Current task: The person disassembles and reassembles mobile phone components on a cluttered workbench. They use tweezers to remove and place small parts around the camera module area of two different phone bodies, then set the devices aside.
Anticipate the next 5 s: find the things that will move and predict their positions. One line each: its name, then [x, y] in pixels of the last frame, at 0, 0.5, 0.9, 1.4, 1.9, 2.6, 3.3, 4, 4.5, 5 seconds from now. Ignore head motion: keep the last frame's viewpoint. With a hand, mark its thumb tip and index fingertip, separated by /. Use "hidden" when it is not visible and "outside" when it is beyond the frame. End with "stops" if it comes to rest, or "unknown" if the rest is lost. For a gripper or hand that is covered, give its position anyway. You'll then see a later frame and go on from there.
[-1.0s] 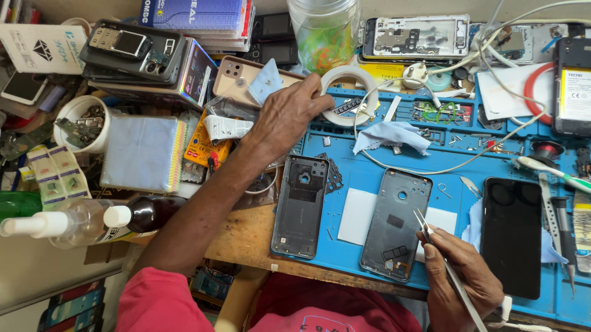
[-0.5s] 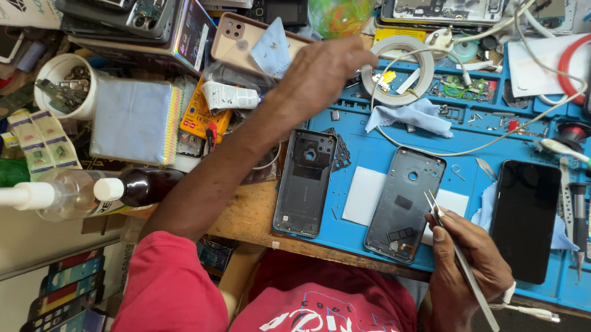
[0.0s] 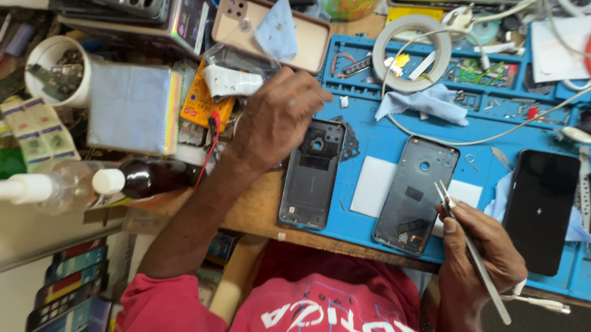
metal tweezers: [473, 253] [433, 180] [403, 158] [407, 161] [412, 192] [412, 221] [429, 219] [432, 217] [519, 248] [498, 228]
left hand: [321, 103]/[331, 97] [333, 101]/[342, 88] [320, 95]/[320, 75] [326, 99]/[326, 79] [342, 115]/[353, 128] [354, 142]/[351, 166] [363, 141]/[360, 149] [363, 153]/[358, 152] [371, 180]/[383, 157] [379, 217]/[405, 182]
right hand: [448, 218]/[454, 213] [395, 152]/[405, 138] [368, 130]/[379, 116] [368, 138]/[385, 121] [367, 169]/[389, 149] [368, 201]/[392, 178] [400, 191]/[402, 170] [405, 187]/[398, 171] [512, 213]/[485, 200] [479, 189]/[462, 185]

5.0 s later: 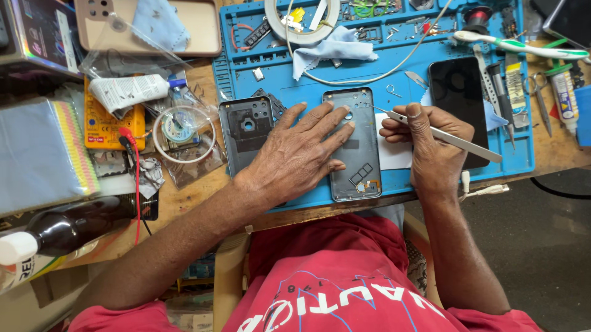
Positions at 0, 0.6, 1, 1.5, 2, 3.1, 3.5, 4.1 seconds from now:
metal tweezers: [439, 135] [437, 130] [436, 130] [436, 130] [434, 130] [435, 134] [441, 137] [415, 205]
left hand: [339, 168]/[349, 125] [344, 168]/[352, 107] [343, 166]/[352, 103] [344, 166]/[354, 98] [344, 167]/[356, 97] [342, 167]/[357, 99] [342, 168]/[363, 99] [351, 168]/[370, 98]
right hand: [411, 106]/[398, 109] [408, 103]/[395, 107] [406, 102]/[395, 107] [405, 103]/[394, 107] [403, 105]/[392, 108] [409, 108]/[398, 109] [420, 111]/[407, 109] [391, 197]/[395, 176]

